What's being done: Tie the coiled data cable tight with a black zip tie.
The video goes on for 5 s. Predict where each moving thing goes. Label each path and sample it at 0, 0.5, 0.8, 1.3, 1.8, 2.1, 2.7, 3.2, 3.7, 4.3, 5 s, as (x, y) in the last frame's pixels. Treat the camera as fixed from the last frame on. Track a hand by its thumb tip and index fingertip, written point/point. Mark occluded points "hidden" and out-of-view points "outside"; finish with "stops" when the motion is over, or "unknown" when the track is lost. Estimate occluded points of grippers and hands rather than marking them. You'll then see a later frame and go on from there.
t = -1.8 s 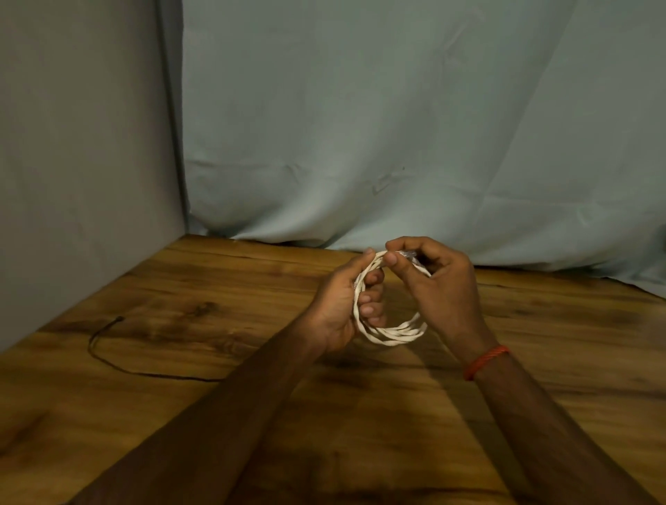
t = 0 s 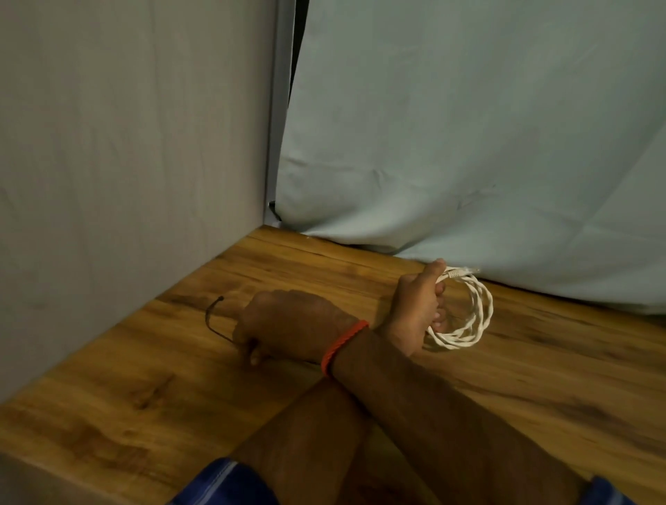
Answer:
white braided data cable: (461, 309) (459, 312) (452, 313) (451, 314) (441, 315) (438, 317) (444, 317) (447, 290) (454, 295) (444, 319) (446, 316)
black zip tie: hidden hidden hidden (597, 214) (482, 309) (453, 302) (446, 324) (436, 341) (444, 301) (477, 279) (480, 297)
left hand: (442, 265)/(441, 292) (441, 269)/(437, 295) (434, 269)/(430, 296) (431, 269)/(432, 296) (428, 259)/(433, 293) (429, 268)/(434, 296) (435, 271)/(441, 300) (436, 271)/(447, 290) (436, 269)/(437, 295) (441, 271)/(444, 288) (445, 273)/(449, 289)

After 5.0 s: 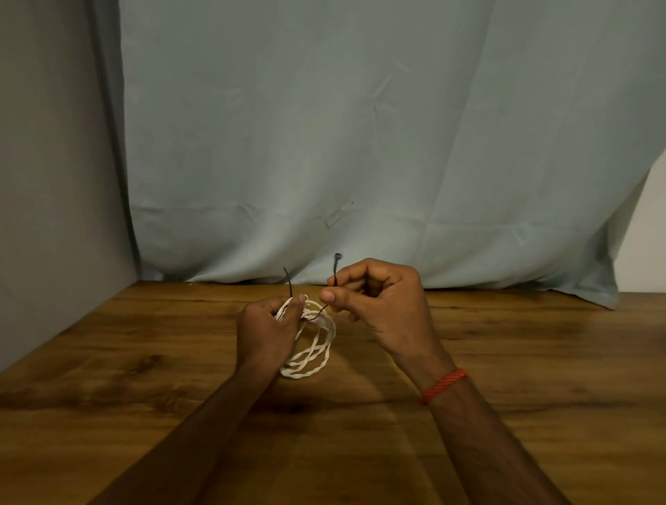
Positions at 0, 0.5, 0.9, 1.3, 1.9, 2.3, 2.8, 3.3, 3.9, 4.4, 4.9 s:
white braided data cable: (308, 338) (311, 339) (314, 311) (313, 331) (314, 308) (308, 339) (309, 340) (311, 339) (314, 340) stops
black zip tie: (317, 315) (300, 351) (284, 373) (294, 342) (289, 358) (321, 324) (325, 335) (321, 343) (328, 352) (330, 358) (331, 358)
left hand: (301, 296)/(306, 311) (308, 297)/(314, 307) (306, 295)/(311, 315) (301, 293)/(311, 307) (300, 296)/(301, 295) (301, 296)/(300, 278) (304, 298)/(305, 284) (305, 298)/(304, 284) (314, 301)/(315, 286) (323, 303)/(328, 286) (324, 303)/(333, 289)
right hand: (322, 294)/(332, 283) (355, 258)/(358, 234) (289, 371)/(286, 355) (268, 416)/(245, 406) (299, 373)/(287, 376) (351, 285)/(365, 246) (358, 295)/(349, 275) (353, 283)/(354, 280) (349, 290)/(354, 282) (345, 290)/(347, 286) (344, 288)/(342, 278)

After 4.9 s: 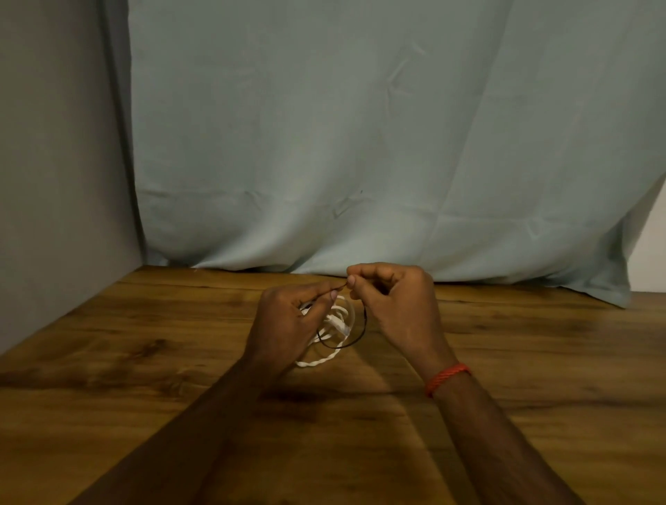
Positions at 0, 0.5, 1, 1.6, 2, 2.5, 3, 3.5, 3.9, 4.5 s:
left hand: (332, 291)/(342, 277) (332, 292)/(339, 278) (331, 291)/(339, 280) (330, 292)/(335, 280) (332, 293)/(338, 280) (329, 291)/(336, 283) (330, 291)/(338, 284) (334, 295)/(339, 283) (338, 301)/(343, 292) (339, 300)/(348, 291)
right hand: (354, 277)/(352, 267) (353, 275)/(353, 266) (352, 277)/(351, 269) (356, 271)/(357, 263) (357, 271)/(356, 264) (353, 280)/(351, 274) (351, 285)/(350, 281) (357, 280)/(353, 279) (352, 285)/(350, 284) (351, 286)/(344, 283)

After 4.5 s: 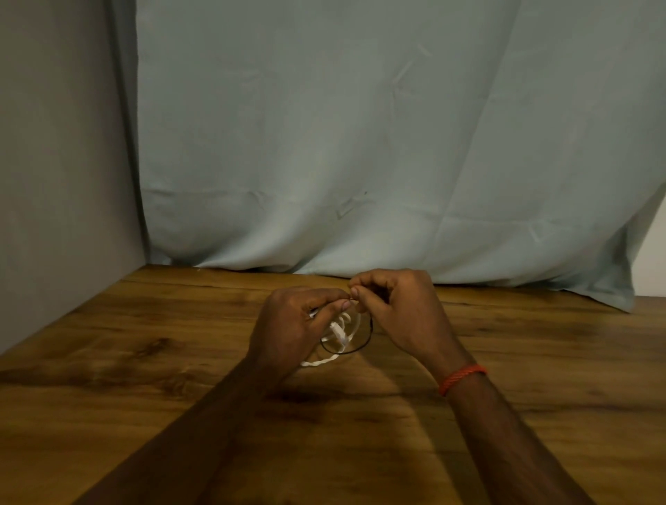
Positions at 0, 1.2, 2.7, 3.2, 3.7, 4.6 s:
black zip tie: (344, 353) (343, 353) (342, 353) (337, 357) (349, 312) (341, 342)
right hand: (355, 287)/(349, 284) (359, 296)/(357, 284) (358, 286)/(355, 280) (351, 292)/(353, 286) (372, 260)/(373, 265) (353, 280)/(354, 282)

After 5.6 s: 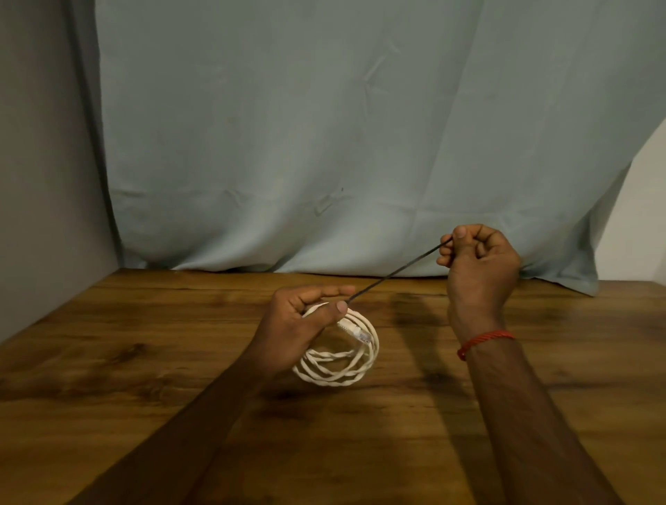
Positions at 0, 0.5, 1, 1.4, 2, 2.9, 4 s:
white braided data cable: (336, 345) (348, 362) (340, 348) (322, 326) (296, 319) (296, 314) (326, 338)
black zip tie: (390, 275) (398, 290) (382, 293) (313, 312) (297, 297) (294, 304) (335, 282)
left hand: (341, 307)/(349, 288) (354, 319)/(362, 322) (343, 304)/(352, 311) (310, 275)/(312, 297) (290, 271)/(291, 290) (300, 272)/(300, 287) (337, 304)/(322, 317)
right hand: (464, 230)/(459, 231) (447, 247)/(443, 252) (411, 263)/(415, 267) (334, 271)/(344, 276) (304, 311)/(310, 317) (296, 312)/(314, 335) (348, 245)/(331, 272)

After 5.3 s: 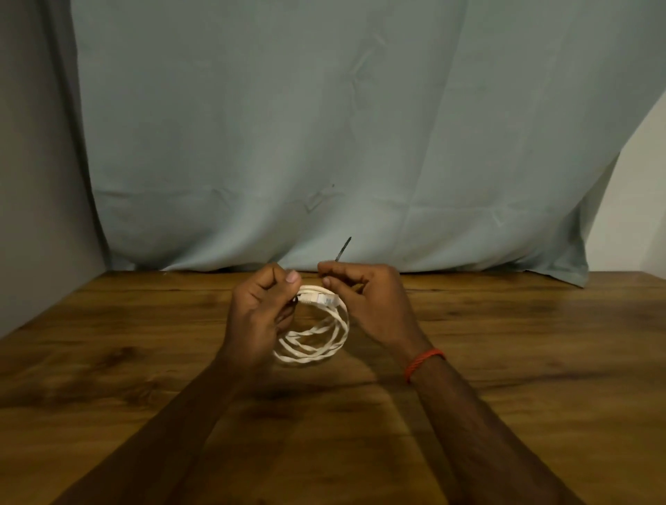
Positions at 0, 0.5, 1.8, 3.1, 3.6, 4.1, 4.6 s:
white braided data cable: (312, 325) (315, 327) (280, 332) (301, 318) (298, 315) stops
black zip tie: (336, 260) (305, 299) (279, 292) (314, 273) (313, 267) (310, 266) (290, 281)
left hand: (298, 271)/(287, 296) (308, 274)/(300, 298) (279, 262)/(277, 288) (290, 282)/(297, 271) (286, 280)/(292, 269) (284, 276)/(287, 269) (281, 277)/(285, 269)
right hand: (326, 279)/(323, 263) (325, 289)/(317, 288) (277, 297)/(284, 298) (312, 266)/(323, 244) (309, 265)/(323, 218) (307, 271)/(304, 239) (314, 279)/(315, 281)

